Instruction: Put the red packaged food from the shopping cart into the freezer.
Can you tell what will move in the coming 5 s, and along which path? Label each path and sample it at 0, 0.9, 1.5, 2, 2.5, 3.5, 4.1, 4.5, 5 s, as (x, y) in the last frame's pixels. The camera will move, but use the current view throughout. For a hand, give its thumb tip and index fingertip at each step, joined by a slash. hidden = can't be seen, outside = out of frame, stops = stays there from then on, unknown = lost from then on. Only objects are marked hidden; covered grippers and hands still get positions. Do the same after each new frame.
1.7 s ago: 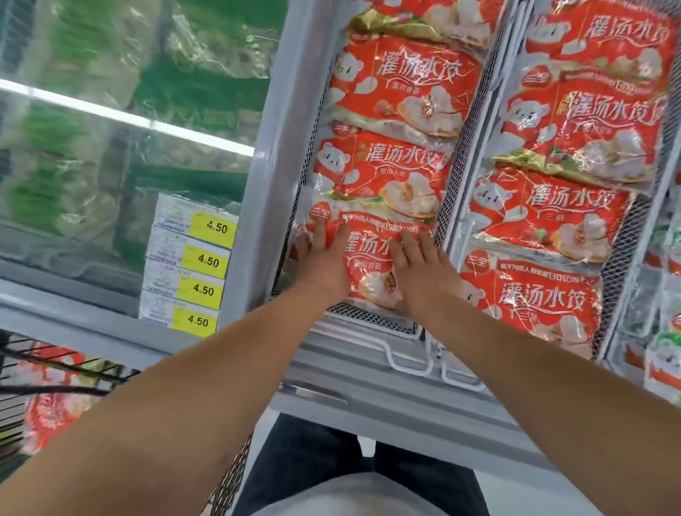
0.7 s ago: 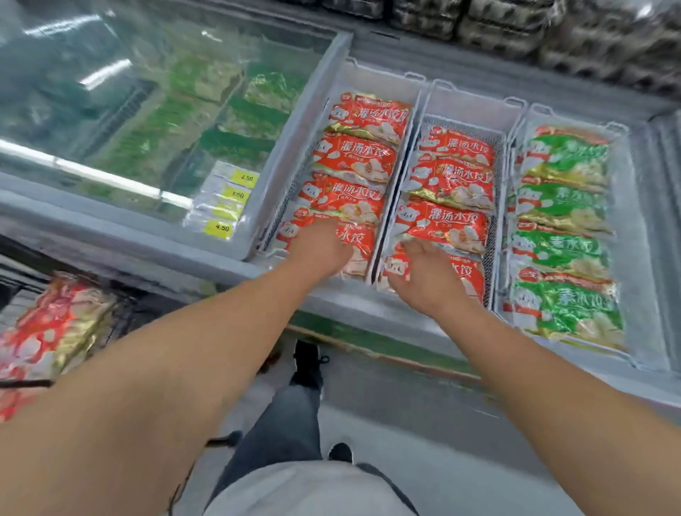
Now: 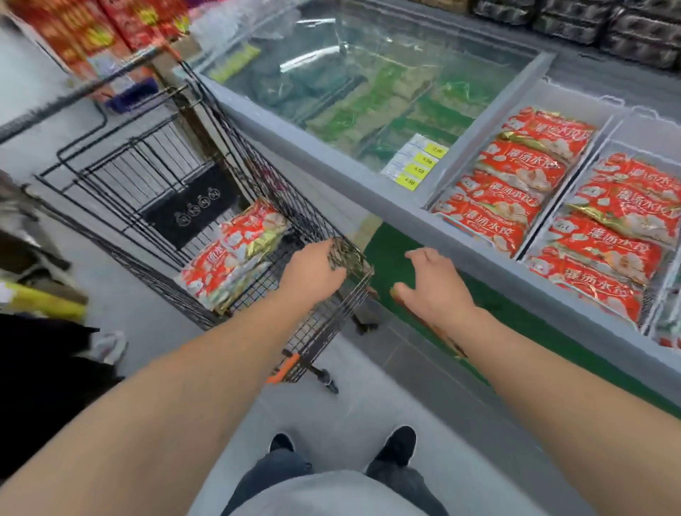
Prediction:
red dumpling bag with gold trim: (253, 229) (253, 229) (253, 229) (245, 220) (244, 223) (240, 245) (201, 251) (214, 314) (378, 424)
left hand: (342, 267)/(330, 241) (156, 255)/(161, 252) (207, 225)/(207, 228) (221, 236)/(221, 247) (224, 238)/(223, 244) (209, 239)/(207, 246) (159, 216)/(165, 224) (173, 251)/(171, 263) (320, 341)/(316, 353)
right hand: (397, 284)/(410, 252) (195, 274)/(218, 257) (228, 240)/(243, 237) (250, 246)/(253, 249) (241, 249)/(240, 250) (267, 255)/(265, 252) (216, 280)/(215, 277) (233, 372)/(221, 371) outside/(427, 511)

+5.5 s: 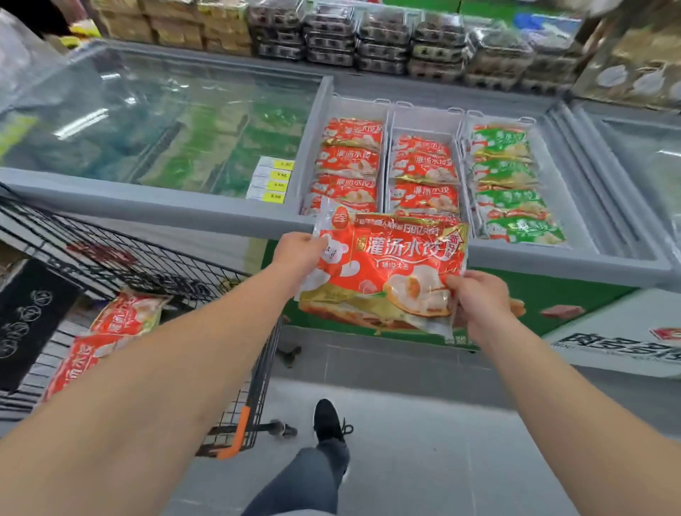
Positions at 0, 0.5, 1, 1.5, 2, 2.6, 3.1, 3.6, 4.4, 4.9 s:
red dumpling bag with gold trim: (388, 268) (381, 182) (370, 171) (350, 177) stops
left hand: (327, 239)/(328, 248) (333, 172)/(335, 173) (345, 161)/(343, 166) (350, 196)/(338, 183) (347, 191)/(337, 182) (339, 166)/(334, 162) (311, 204)/(300, 193) (237, 332)/(220, 312) outside outside
right hand: (441, 279)/(441, 279) (421, 191)/(421, 187) (396, 175)/(398, 181) (364, 193)/(363, 177) (361, 194)/(360, 180) (367, 180)/(370, 166) (360, 216)/(364, 196) (300, 329)/(300, 295) (31, 418)/(55, 376) (62, 373)/(85, 348)

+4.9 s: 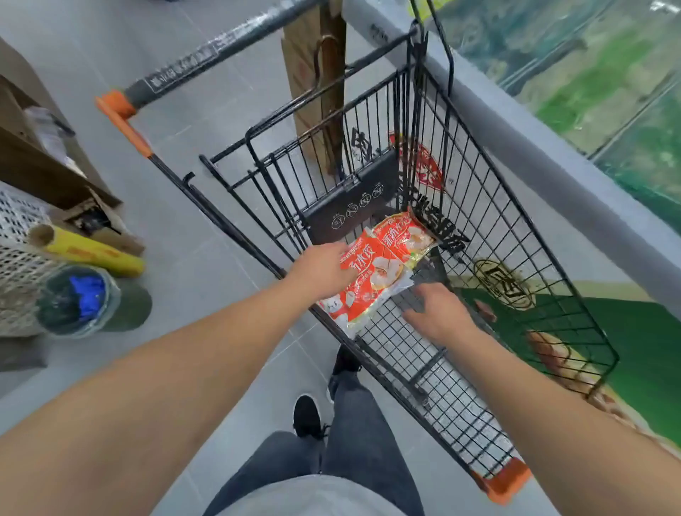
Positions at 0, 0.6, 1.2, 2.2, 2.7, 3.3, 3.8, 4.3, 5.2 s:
red dumpling bag with clear edges: (360, 279) (360, 279) (384, 293) (424, 283) (496, 359) outside outside outside outside
left hand: (357, 265)/(349, 245) (357, 257)/(348, 246) (369, 268)/(359, 262) (380, 256)/(383, 258) (420, 301)/(423, 310) outside outside outside outside
right hand: (406, 311)/(419, 291) (388, 263)/(398, 252) (423, 274)/(421, 278) (470, 301)/(467, 300) (563, 446)/(561, 437) outside outside outside outside

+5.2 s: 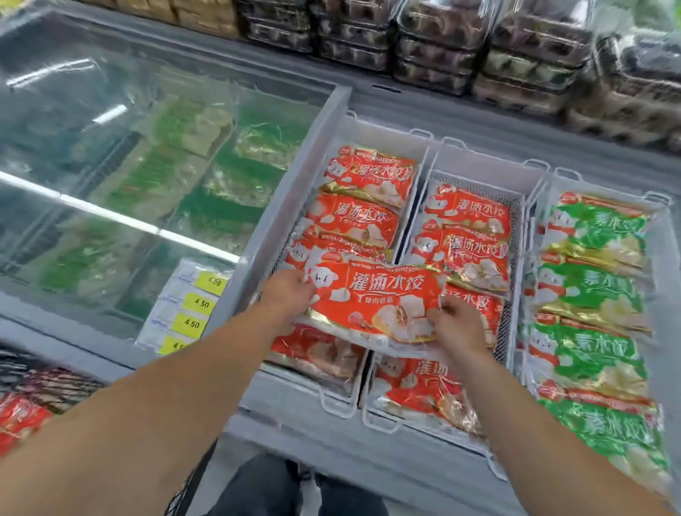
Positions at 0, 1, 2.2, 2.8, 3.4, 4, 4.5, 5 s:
red dumpling bag with clear edges: (372, 298) (357, 209) (356, 218) stops
red dumpling bag with clear edges: outside outside outside outside outside outside outside (32, 466)
left hand: (314, 283)/(310, 298) (344, 227)/(337, 202) (322, 372)/(314, 345) outside outside outside outside outside
right hand: (429, 313)/(423, 311) (370, 237)/(373, 207) (385, 396)/(393, 344) outside outside outside outside/(9, 439) (65, 442)/(56, 449)

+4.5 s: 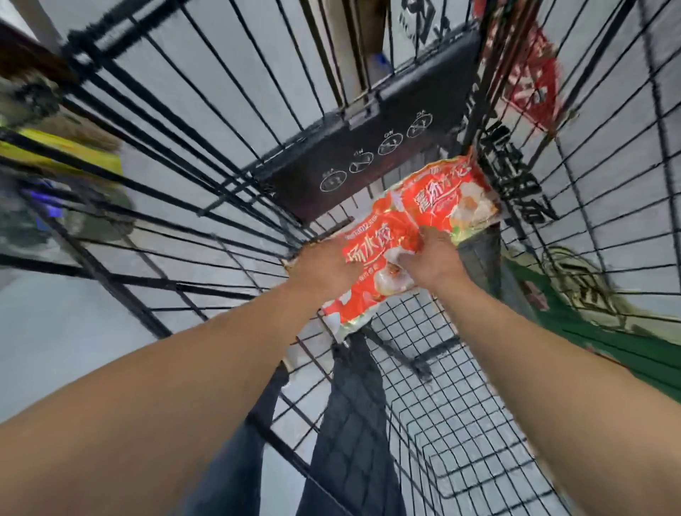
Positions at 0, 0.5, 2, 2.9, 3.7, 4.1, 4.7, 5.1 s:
red dumpling bag with clear edges: (367, 266) (418, 277) outside outside outside outside outside outside
left hand: (360, 260)/(351, 245) (360, 267)/(351, 261) unknown
right hand: (400, 257)/(418, 235) (475, 287)/(469, 290) unknown

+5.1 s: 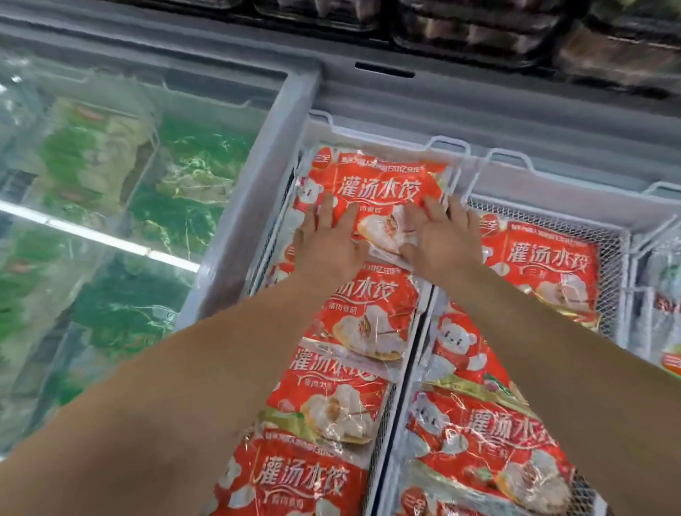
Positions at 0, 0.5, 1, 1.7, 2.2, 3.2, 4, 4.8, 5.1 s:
red dumpling bag with clear edges: (372, 200) (365, 200) (360, 209) (360, 209) (360, 209) hidden hidden hidden hidden
left hand: (362, 240)/(352, 200) (367, 257)/(351, 210) (325, 399)/(310, 335) outside outside outside outside outside outside
right hand: (403, 243)/(410, 200) (398, 275)/(408, 229) (384, 448)/(415, 377) outside outside outside outside outside outside

